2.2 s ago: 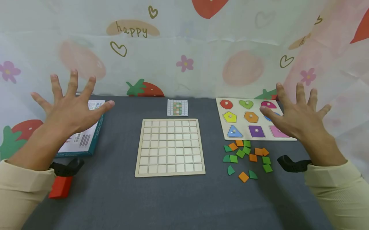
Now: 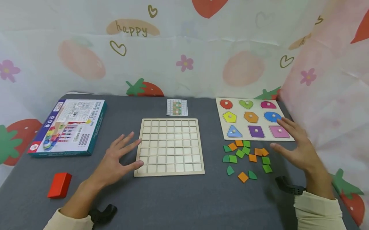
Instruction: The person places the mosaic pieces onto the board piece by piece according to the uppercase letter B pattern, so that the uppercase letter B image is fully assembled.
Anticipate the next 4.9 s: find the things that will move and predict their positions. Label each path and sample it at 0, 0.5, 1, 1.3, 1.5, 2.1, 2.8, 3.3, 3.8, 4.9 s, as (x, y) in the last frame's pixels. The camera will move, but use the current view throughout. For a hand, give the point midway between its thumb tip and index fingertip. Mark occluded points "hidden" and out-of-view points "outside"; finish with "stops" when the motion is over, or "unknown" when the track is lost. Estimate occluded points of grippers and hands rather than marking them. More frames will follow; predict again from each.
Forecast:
orange square tile: (258, 152) (258, 152) (258, 152) (258, 152) (258, 152) (258, 152) (257, 141) (241, 129) (212, 120) (171, 123)
left hand: (143, 148) (146, 154) (148, 157) (150, 158) (150, 160) unknown
right hand: (266, 132) (263, 134) (257, 138) (253, 143) (252, 144) (250, 150) (248, 141) (234, 130) (208, 121) (169, 122)

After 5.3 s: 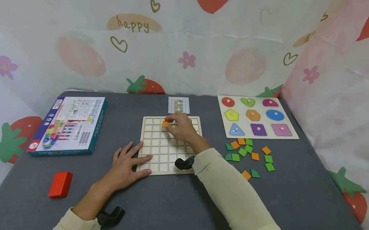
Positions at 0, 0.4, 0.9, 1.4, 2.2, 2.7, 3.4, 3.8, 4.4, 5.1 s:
right hand: (164, 123) (162, 125) (162, 126) (162, 125) (179, 118) (200, 119) (244, 133) (256, 139) (262, 148) (259, 155)

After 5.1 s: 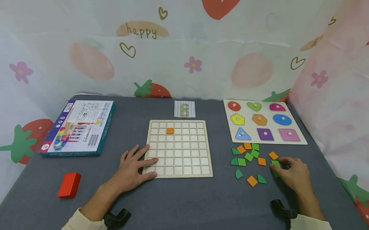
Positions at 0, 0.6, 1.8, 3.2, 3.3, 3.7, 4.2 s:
light green square tile: (276, 164) (277, 156) (223, 121) (178, 130) stops
right hand: (266, 160) (268, 152) (217, 121) (176, 129) (175, 129) (175, 129) (188, 119)

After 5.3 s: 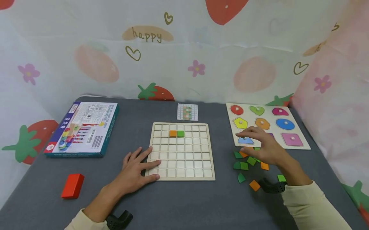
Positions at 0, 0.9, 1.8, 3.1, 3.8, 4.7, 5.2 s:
dark green quarter-circle tile: (238, 155) (237, 155) (238, 156) (195, 130) (188, 134) stops
right hand: (233, 142) (229, 152) (230, 153) (191, 129) (184, 132) (190, 129) (218, 129)

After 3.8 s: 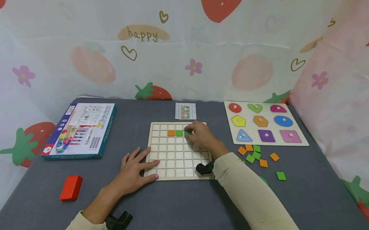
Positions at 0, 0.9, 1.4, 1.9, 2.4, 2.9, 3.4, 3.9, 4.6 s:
orange square tile: (274, 157) (274, 157) (274, 157) (274, 157) (274, 157) (274, 157) (275, 148) (260, 133) (211, 128)
right hand: (183, 131) (188, 128) (216, 127) (252, 136) (265, 146) (263, 154) (264, 145) (251, 133) (206, 129)

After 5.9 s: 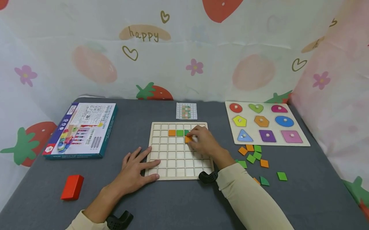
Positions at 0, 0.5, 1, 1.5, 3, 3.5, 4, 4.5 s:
right hand: (185, 138) (185, 138) (186, 138) (197, 129) (243, 161) (235, 168) (232, 172) (231, 172)

